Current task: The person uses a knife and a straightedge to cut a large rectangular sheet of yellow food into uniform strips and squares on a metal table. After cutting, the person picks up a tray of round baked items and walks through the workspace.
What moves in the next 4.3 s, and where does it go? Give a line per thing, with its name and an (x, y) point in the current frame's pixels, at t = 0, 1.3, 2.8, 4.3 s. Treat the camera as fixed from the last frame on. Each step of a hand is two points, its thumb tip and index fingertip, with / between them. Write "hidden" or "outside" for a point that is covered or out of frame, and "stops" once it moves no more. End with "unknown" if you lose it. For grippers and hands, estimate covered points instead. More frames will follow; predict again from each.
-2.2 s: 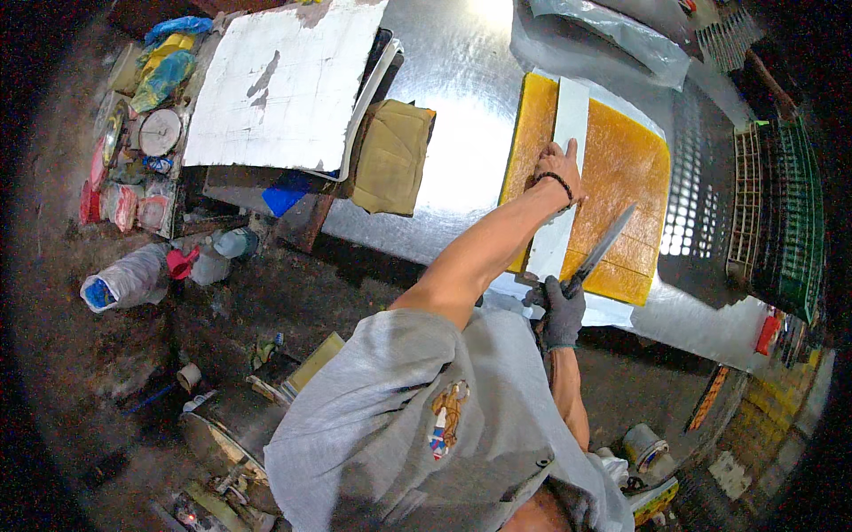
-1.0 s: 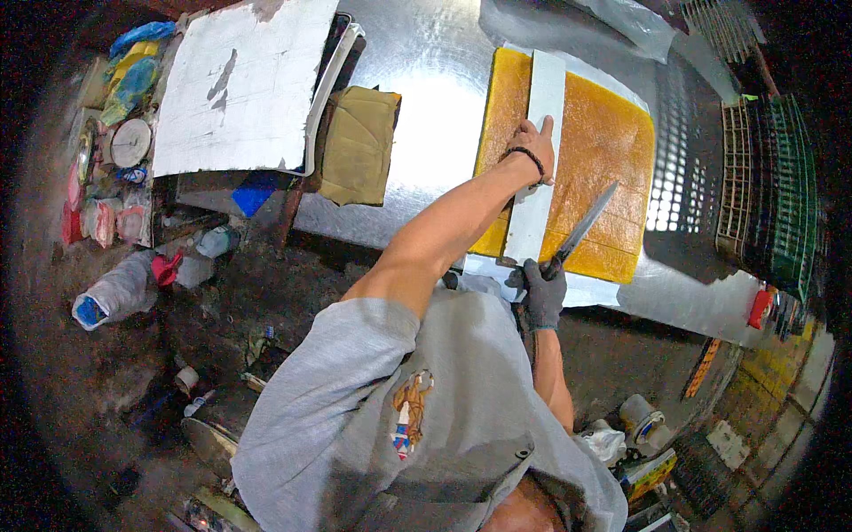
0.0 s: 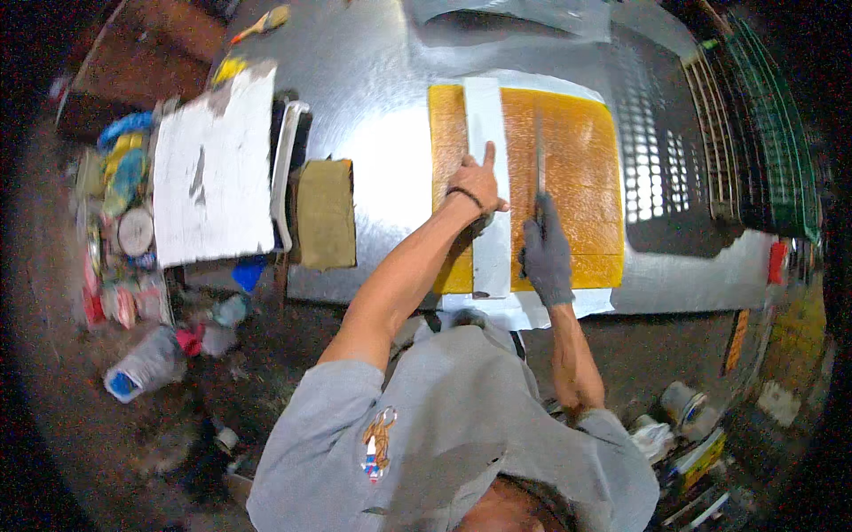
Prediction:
long kitchen knife: (541, 173) (501, 132) (503, 158) (506, 246)
white straightedge: (489, 184) (478, 182) (474, 185) (466, 182)
left hand: (506, 209)/(485, 143) (481, 218)/(476, 143) (474, 206)/(474, 139) (474, 207)/(469, 135)
right hand: (531, 223)/(545, 197) (496, 163)/(504, 153) (500, 189)/(506, 176) (500, 283)/(505, 263)

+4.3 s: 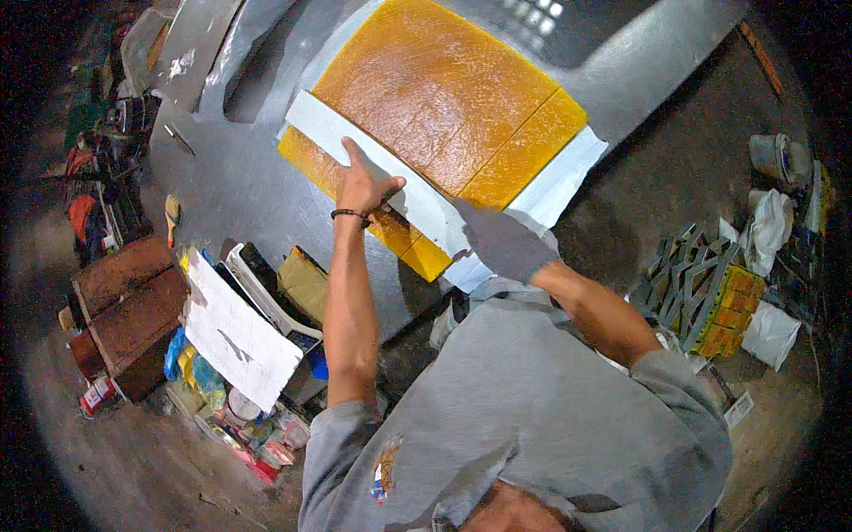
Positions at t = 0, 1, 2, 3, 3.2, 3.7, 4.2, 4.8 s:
long kitchen knife: (445, 194) (495, 240) (520, 260) (471, 168) (503, 140) (509, 134) (513, 141) (523, 142)
white straightedge: (377, 173) (379, 171) (383, 168) (386, 159) (411, 136) (414, 128) (417, 125) (422, 119)
left hand: (402, 182)/(340, 140) (402, 180)/(340, 139) (397, 173)/(336, 133) (405, 143)/(342, 135) (433, 118)/(367, 112) (436, 114)/(371, 107) (441, 109)/(378, 105) (444, 116)/(378, 98)
right hand: (467, 229)/(460, 206) (512, 274)/(506, 240) (540, 296)/(534, 270) (481, 232)/(490, 223) (506, 212)/(514, 206) (512, 201)/(520, 199) stops

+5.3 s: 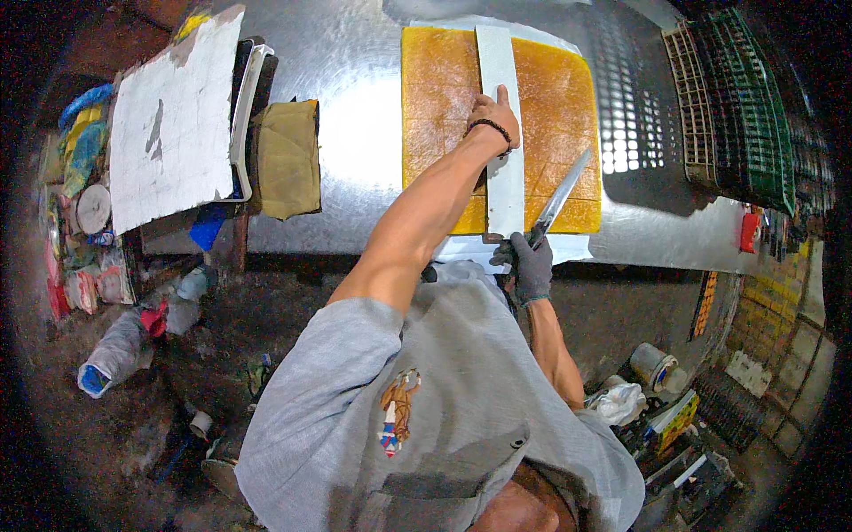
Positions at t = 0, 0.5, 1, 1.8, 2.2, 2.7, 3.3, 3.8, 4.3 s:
long kitchen knife: (554, 206) (544, 191) (527, 104) (511, 79) (512, 83) (510, 108) (513, 121) (515, 171) (515, 182)
white straightedge: (503, 129) (497, 130) (483, 128) (483, 130) (484, 127) (481, 129) stops
left hand: (516, 144)/(495, 86) (503, 148)/(492, 87) (491, 149)/(483, 86) (483, 155)/(484, 93) (485, 155)/(484, 90) (477, 139)/(485, 88) (476, 147)/(475, 85) (489, 151)/(478, 85) (482, 145)/(478, 81)
right hand: (514, 237)/(517, 239) (515, 237)/(525, 242) (523, 135)/(533, 115) (507, 103)/(509, 99) (507, 106)/(510, 99) (506, 132)/(510, 120) (509, 144)/(511, 136) (511, 196)/(516, 182) (510, 210)/(515, 198)

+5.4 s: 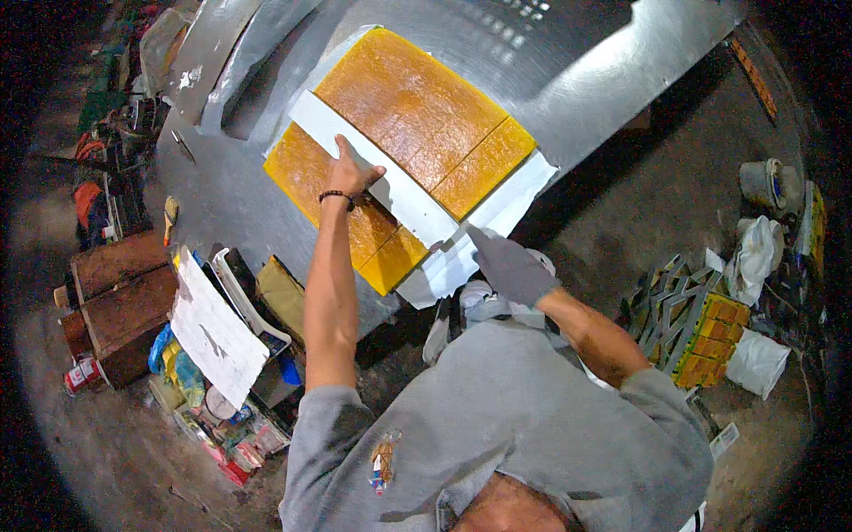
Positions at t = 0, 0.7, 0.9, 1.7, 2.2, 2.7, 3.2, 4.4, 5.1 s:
long kitchen knife: (465, 226) (501, 260) (529, 261) (445, 168) (476, 142) (479, 139) (479, 142) (475, 139) (365, 88)
white straightedge: (373, 168) (374, 166) (378, 163) (374, 151) (400, 133) (404, 127) (409, 117) (405, 128) (397, 141)
left hand: (385, 169)/(336, 137) (384, 171)/(334, 135) (390, 168)/(340, 134) (396, 137)/(336, 131) (420, 120)/(363, 112) (428, 114)/(368, 107) (432, 118)/(372, 98) (427, 136)/(370, 108) (419, 151)/(365, 118)
right hand: (480, 258)/(474, 233) (519, 294)/(515, 270) (551, 309)/(551, 282) (458, 227)/(468, 221) (484, 201)/(492, 200) (489, 199)/(496, 195) (485, 195)/(495, 189) (490, 199)/(503, 195) (385, 114)/(383, 99)

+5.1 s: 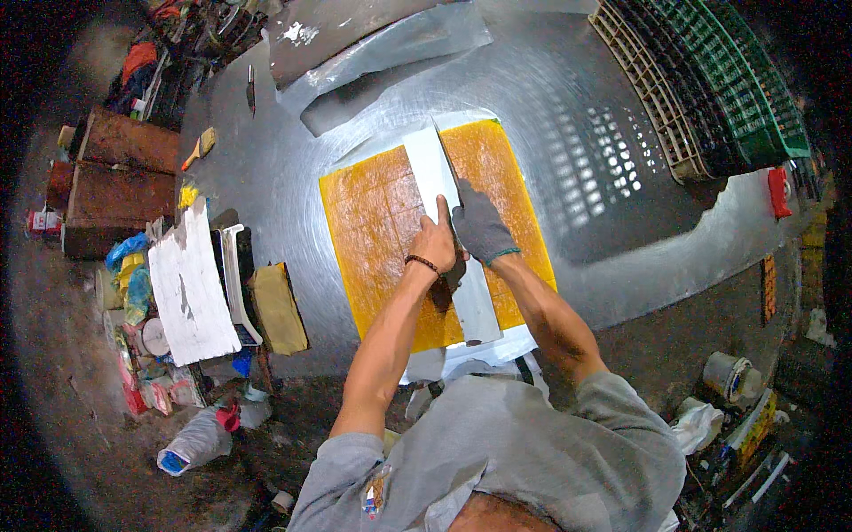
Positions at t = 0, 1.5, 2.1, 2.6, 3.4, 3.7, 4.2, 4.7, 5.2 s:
long kitchen knife: (454, 173) (461, 198) (473, 245) (482, 273) (492, 307) (499, 336) (501, 333) (498, 346) (514, 311)
left hand: (464, 254)/(435, 196) (437, 236)/(433, 191) (452, 252)/(427, 190) (451, 254)/(423, 190) (442, 245)/(420, 187) (443, 244)/(419, 183) (447, 241)/(423, 181) (444, 244)/(422, 182) (468, 234)/(427, 181)
right hand: (458, 211)/(462, 192) (465, 228)/(467, 211) (477, 271)/(480, 255) (486, 304)/(489, 281) (496, 349)/(500, 321) (498, 370)/(503, 343) (497, 366)/(504, 341) (496, 376)/(502, 351) (508, 366)/(521, 360)

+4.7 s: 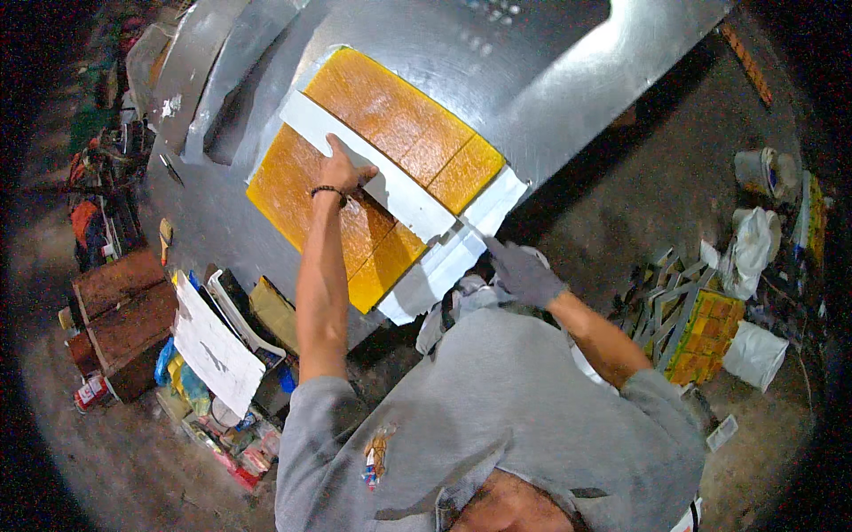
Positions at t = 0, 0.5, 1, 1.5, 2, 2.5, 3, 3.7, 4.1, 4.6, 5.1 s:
long kitchen knife: (479, 235) (470, 191) (440, 162) (486, 130) (482, 128) (483, 133) (491, 131) (487, 132) (485, 134) (455, 84) (353, 81)
white straightedge: (366, 165) (375, 156) (368, 158) (397, 124) (397, 124) (399, 123) (403, 120) (408, 116) (406, 118) (399, 132) (392, 135)
left hand: (376, 172)/(327, 135) (390, 149)/(330, 130) (384, 143)/(328, 137) (417, 109)/(361, 105) (419, 111)/(361, 107) (419, 111)/(360, 104) (425, 109)/(362, 100) (418, 118)/(364, 95) (421, 124)/(368, 98) (417, 138)/(361, 109) (386, 148)/(358, 118)
right hand: (495, 267)/(487, 239) (495, 248)/(509, 237) (453, 225)/(468, 214) (487, 193)/(496, 194) (486, 192)/(496, 191) (484, 191)/(495, 194) (488, 190)/(497, 191) (482, 186)/(494, 185) (484, 188)/(494, 190) (471, 138)/(465, 110) (368, 100)/(368, 84)

